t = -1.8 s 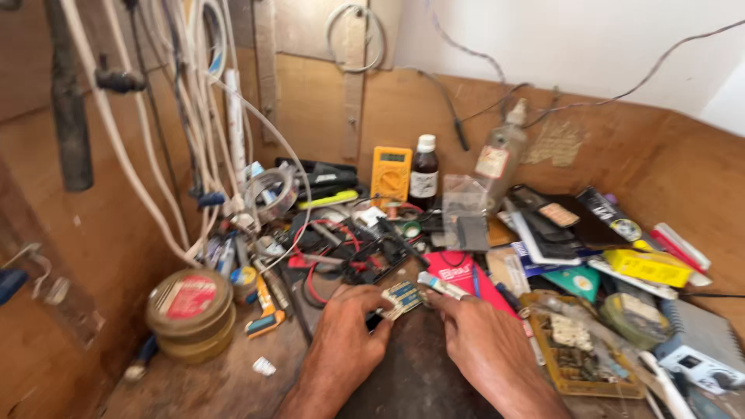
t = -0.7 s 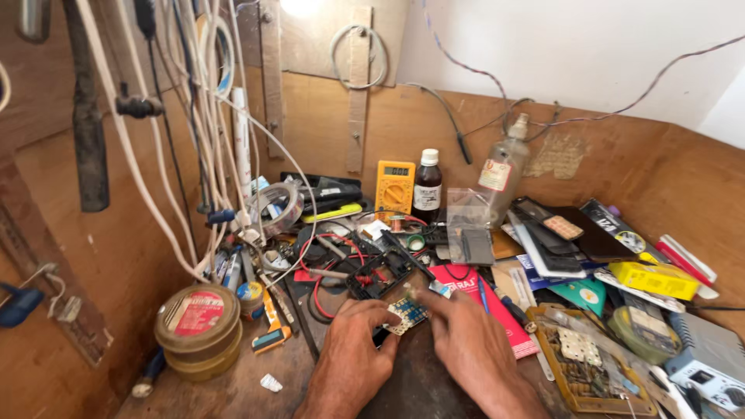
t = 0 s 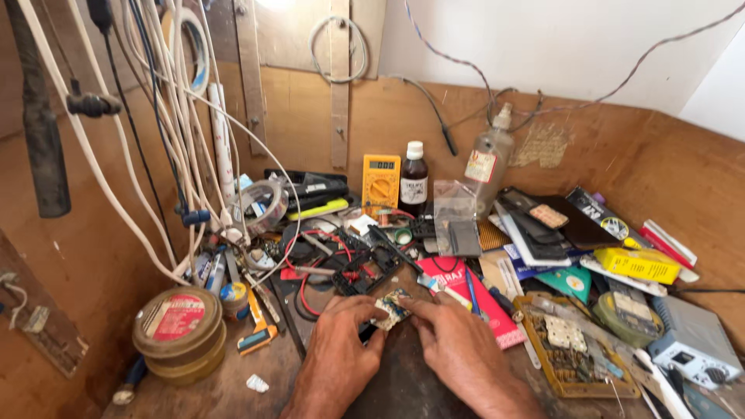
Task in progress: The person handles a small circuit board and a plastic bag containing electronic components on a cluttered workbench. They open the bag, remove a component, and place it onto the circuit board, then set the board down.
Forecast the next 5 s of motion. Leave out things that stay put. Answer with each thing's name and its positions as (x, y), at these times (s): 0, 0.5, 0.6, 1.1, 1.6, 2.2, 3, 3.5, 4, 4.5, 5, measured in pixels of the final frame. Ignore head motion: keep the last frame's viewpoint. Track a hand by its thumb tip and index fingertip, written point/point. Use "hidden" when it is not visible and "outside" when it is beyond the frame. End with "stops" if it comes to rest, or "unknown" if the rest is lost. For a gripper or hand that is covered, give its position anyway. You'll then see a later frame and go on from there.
green and white toothbrush: (417, 314) (423, 332) (438, 331) (420, 322) (424, 323) (422, 312) (423, 320) (423, 316) (424, 323) (417, 319) (416, 315)
right hand: (420, 325)/(406, 302) (422, 337)/(403, 312) (436, 339)/(417, 317) (427, 331)/(407, 303) (435, 332)/(415, 299) (428, 324)/(415, 299) (429, 326)/(416, 303) (430, 327)/(410, 303) (434, 329)/(420, 310) (421, 324)/(407, 302) (420, 320)/(405, 292)

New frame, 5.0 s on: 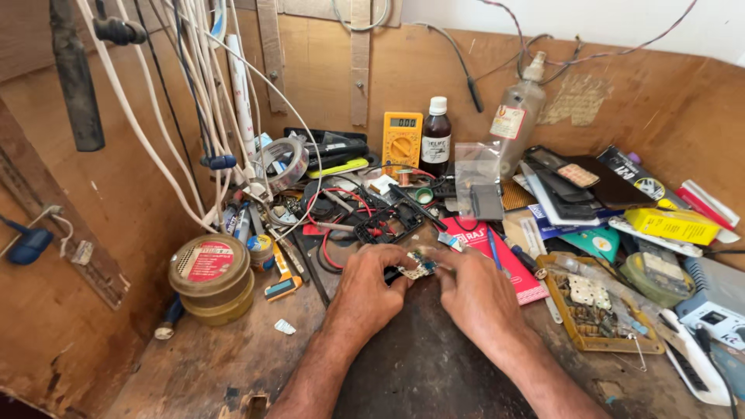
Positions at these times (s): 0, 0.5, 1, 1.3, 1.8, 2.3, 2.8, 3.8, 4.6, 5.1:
phone circuit board with screen: (411, 268) (415, 265) (417, 253) stops
green and white toothbrush: (440, 264) (450, 260) (449, 262) (450, 271) (463, 263) (459, 268) (454, 271) (441, 255) (450, 254) (445, 250)
right hand: (443, 269)/(429, 242) (451, 266)/(440, 246) (455, 266)/(447, 249) (457, 271)/(446, 247) (469, 272)/(462, 251) (458, 274)/(451, 252) (459, 277)/(447, 254) (446, 264)/(428, 238) (450, 262)/(440, 244) (450, 264)/(433, 244)

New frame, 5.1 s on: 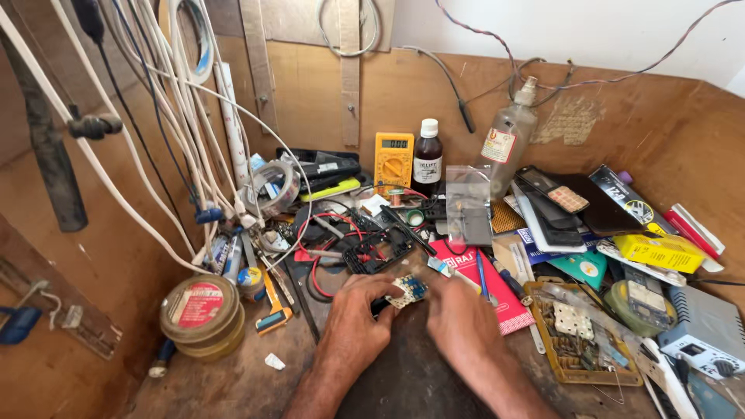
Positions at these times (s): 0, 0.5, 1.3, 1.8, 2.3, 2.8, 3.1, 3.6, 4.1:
green and white toothbrush: (431, 286) (420, 298) (447, 300) (442, 303) (432, 297) (431, 313) (438, 288) (429, 273) (421, 285)
right hand: (435, 301)/(419, 280) (428, 307)/(416, 289) (443, 307)/(437, 287) (449, 319)/(436, 294) (440, 313)/(437, 302) (428, 305)/(419, 278) (443, 300)/(433, 283) (430, 284)/(423, 269) (430, 294)/(427, 293)

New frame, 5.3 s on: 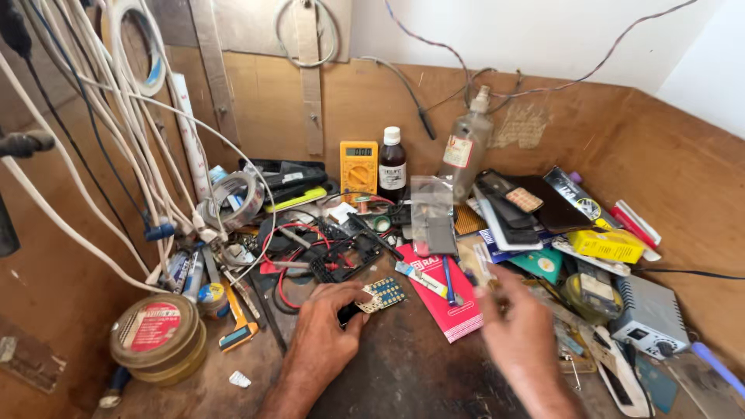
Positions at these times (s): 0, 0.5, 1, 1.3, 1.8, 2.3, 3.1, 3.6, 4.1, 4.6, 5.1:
phone circuit board with screen: (372, 299) (375, 306) (311, 261) (276, 269) (341, 326) (404, 299) (435, 295) (383, 299) (418, 290) stops
green and white toothbrush: (496, 293) (465, 291) (459, 298) (464, 303) (479, 287) (405, 302) (508, 308) (483, 312) (455, 296) (457, 305) (457, 305)
left hand: (364, 317)/(364, 299) (367, 323)/(367, 300) (332, 274)/(303, 211) (319, 274)/(290, 209) (360, 334)/(351, 284) (400, 302)/(385, 274) (404, 303)/(401, 288) (400, 316)/(401, 301) (398, 318)/(400, 294) (423, 336)/(428, 315) (418, 314)/(417, 291)
right hand: (480, 291)/(492, 269) (466, 300)/(470, 284) (460, 309)/(465, 288) (460, 311)/(463, 288) (472, 299)/(480, 272) (404, 318)/(408, 276) (502, 310)/(511, 298) (478, 310)/(488, 296) (445, 322)/(456, 298) (503, 347)/(505, 336) (516, 342)/(524, 325)

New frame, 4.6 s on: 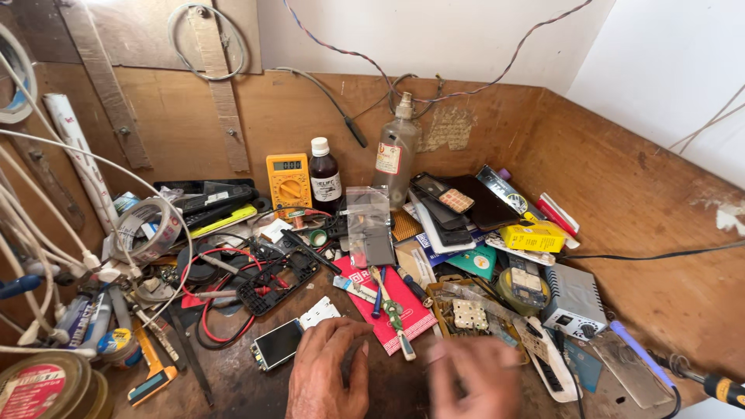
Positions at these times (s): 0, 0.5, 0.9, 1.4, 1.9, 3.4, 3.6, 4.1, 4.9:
phone circuit board with screen: (297, 333) (297, 333) (299, 331) (286, 336) (293, 331) (278, 337) stops
black plastic phone housing: (278, 282) (278, 282) (278, 282) (278, 282) (281, 281) (252, 230) (260, 233) (256, 246) (256, 246)
left hand: (360, 350)/(364, 328) (352, 329)/(350, 306) (328, 346)/(306, 299) (335, 336)/(314, 290) (328, 324)/(315, 297) (256, 258)/(225, 216) (269, 253)/(245, 214) (316, 325)/(297, 282) (362, 336)/(344, 321)
right hand: (441, 350)/(441, 339) (453, 343)/(459, 325) (396, 349)/(411, 317) (402, 351)/(415, 320) (400, 350)/(410, 319) (402, 349)/(415, 319) (402, 349)/(416, 320) (403, 346)/(415, 319) (405, 337)/(406, 321)

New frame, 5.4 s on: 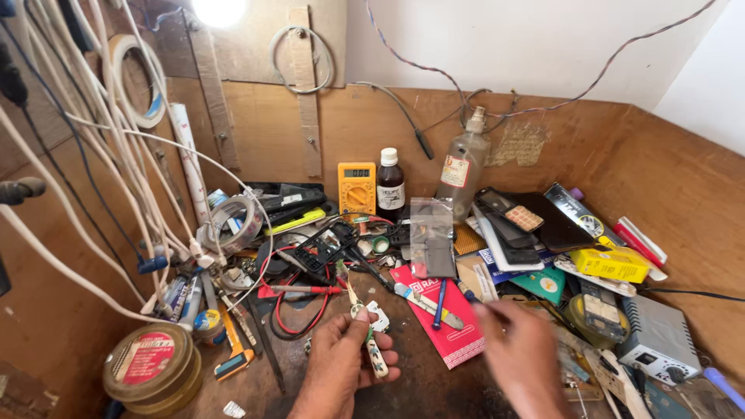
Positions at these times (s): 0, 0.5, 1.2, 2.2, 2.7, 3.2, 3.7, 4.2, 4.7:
phone circuit board with screen: (370, 319) (370, 319) (370, 319) (370, 319) (370, 319) (362, 307) (359, 300) (351, 304) (347, 303)
green and white toothbrush: (364, 324) (377, 325) (397, 341) (227, 289) (236, 315) stops
small blue screwdriver: (440, 303) (433, 298) (438, 312) (296, 307) (226, 305) stops
white and blue glue tube: (421, 301) (422, 302) (435, 307) (312, 304) (250, 303) stops
left hand: (364, 312)/(378, 320) (380, 317)/(390, 328) (403, 344)/(406, 342) (273, 323)/(251, 299) (304, 328)/(303, 289) (353, 337)/(360, 279) (369, 323)/(365, 297) (361, 325)/(358, 306) (359, 324)/(356, 306)
right hand: (474, 309)/(480, 309) (423, 320)/(444, 319) (444, 328)/(458, 332) (433, 300)/(454, 299) (434, 301)/(446, 303) (430, 303)/(445, 305) (408, 299)/(405, 293) (401, 311)/(402, 302) (399, 314)/(398, 305)

